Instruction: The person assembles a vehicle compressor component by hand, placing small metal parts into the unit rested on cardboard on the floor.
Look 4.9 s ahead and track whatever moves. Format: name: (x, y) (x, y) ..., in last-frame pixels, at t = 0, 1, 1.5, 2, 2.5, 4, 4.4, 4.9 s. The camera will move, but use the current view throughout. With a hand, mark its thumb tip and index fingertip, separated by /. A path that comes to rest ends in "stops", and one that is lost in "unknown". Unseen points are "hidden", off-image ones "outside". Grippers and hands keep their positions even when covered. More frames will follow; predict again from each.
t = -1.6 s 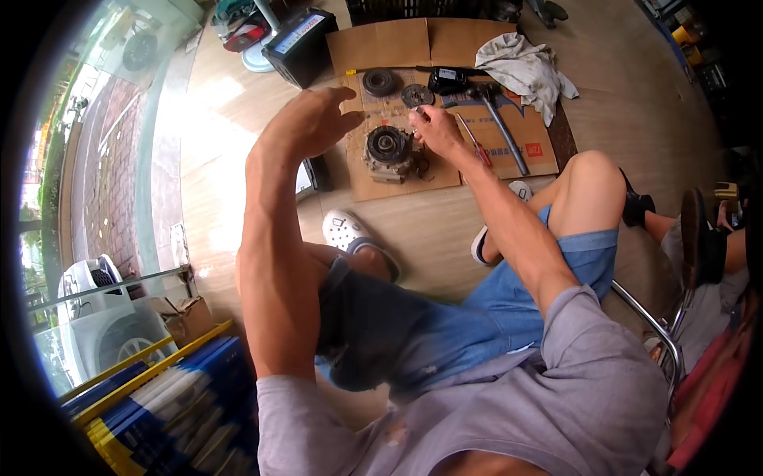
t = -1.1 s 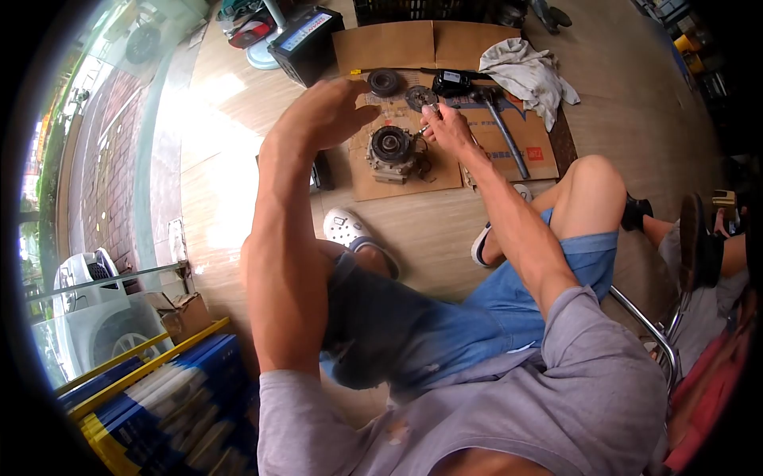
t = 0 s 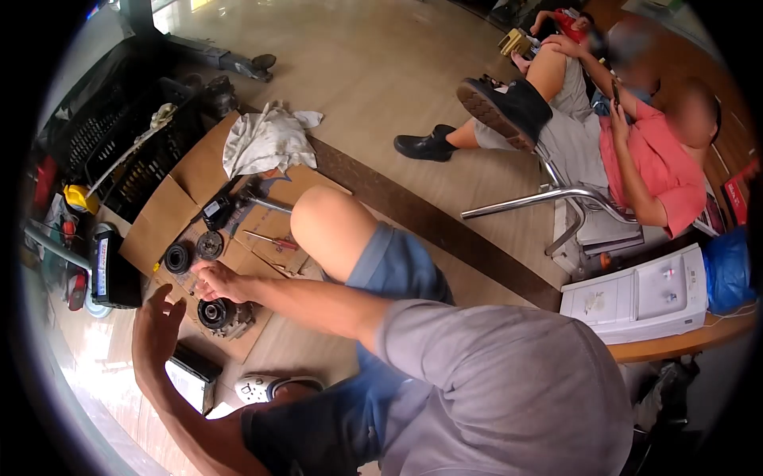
left hand: (177, 304)/(167, 287) (176, 288)/(167, 270) (177, 291)/(169, 272) (176, 295)/(169, 275) (172, 296)/(164, 277) (183, 292)/(174, 280) (195, 303)/(182, 282) (197, 332)/(181, 317)
right hand: (199, 268)/(193, 274) (197, 292)/(200, 279) (196, 283)/(197, 282) (194, 287)/(200, 290) (204, 296)/(206, 286) (198, 309)/(199, 297) (200, 296)/(193, 299) (200, 293)/(206, 286)

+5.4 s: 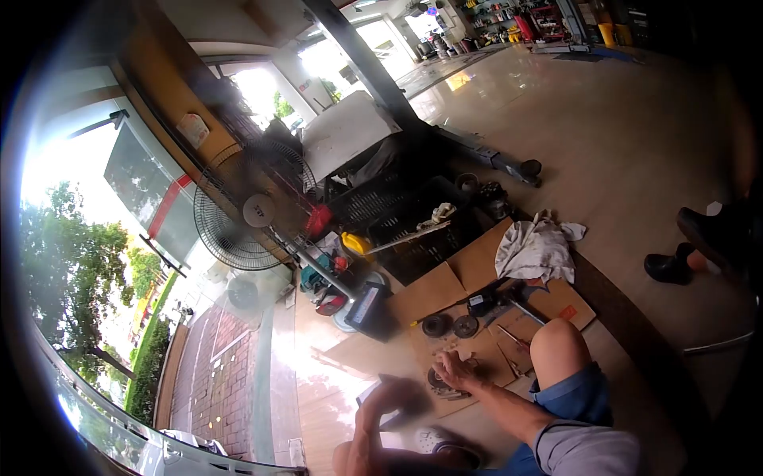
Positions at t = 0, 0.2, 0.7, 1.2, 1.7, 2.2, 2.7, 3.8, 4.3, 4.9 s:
left hand: (415, 396)/(414, 389) (416, 390)/(417, 388) (427, 395)/(427, 389) (394, 367)/(391, 354) (399, 371)/(395, 357) (391, 371)/(386, 358) (379, 372)/(374, 359) (377, 375)/(375, 363) (381, 372)/(378, 359) (386, 370)/(383, 356)
right hand: (436, 372)/(436, 364) (439, 370)/(440, 364) (434, 367)/(437, 362) (440, 352)/(436, 356) (435, 359)/(433, 361) (435, 358)/(440, 356) (451, 347)/(451, 356) (442, 360)/(446, 352) (440, 361)/(448, 357) (442, 376)/(448, 369)

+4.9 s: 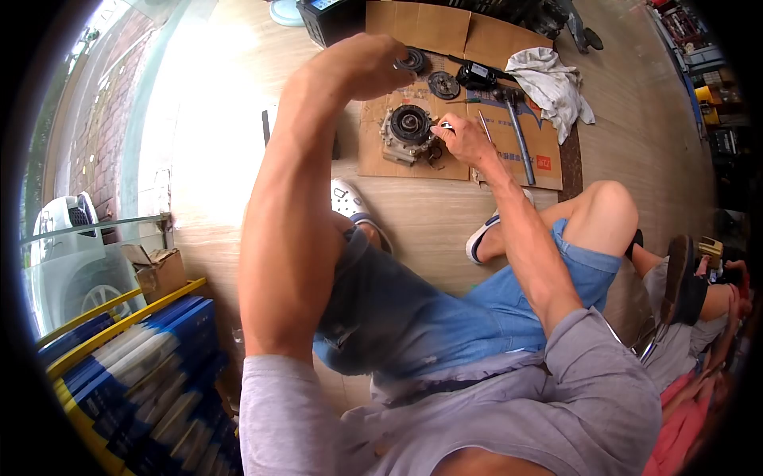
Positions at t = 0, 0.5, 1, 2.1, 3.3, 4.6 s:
small silver metal socket: (446, 126) (447, 127) (444, 138) (432, 130) (433, 116) (435, 119)
right hand: (434, 130)/(442, 126) (436, 130)/(444, 129) (434, 134)/(438, 131) (439, 113)/(425, 120) (426, 121)/(429, 132) (422, 125)/(427, 128)

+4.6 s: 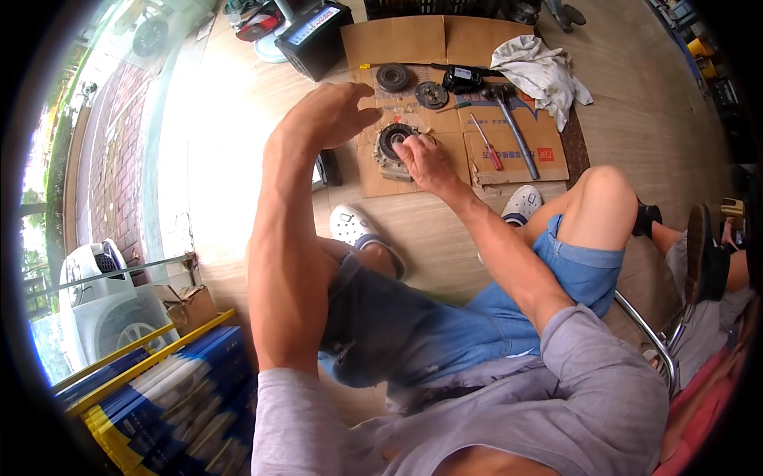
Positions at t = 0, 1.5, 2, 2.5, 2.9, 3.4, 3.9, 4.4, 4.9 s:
small silver metal socket: (415, 136) (403, 149) (407, 147) (403, 144) (409, 145) (406, 161) (396, 163) hidden hidden
right hand: (402, 145)/(409, 145) (407, 146)/(403, 146) (414, 136)/(407, 143) (404, 145)/(408, 142) (411, 143)/(414, 143) (408, 149)/(410, 152) (397, 162)/(392, 155) (410, 144)/(400, 145) (394, 154)/(393, 159)

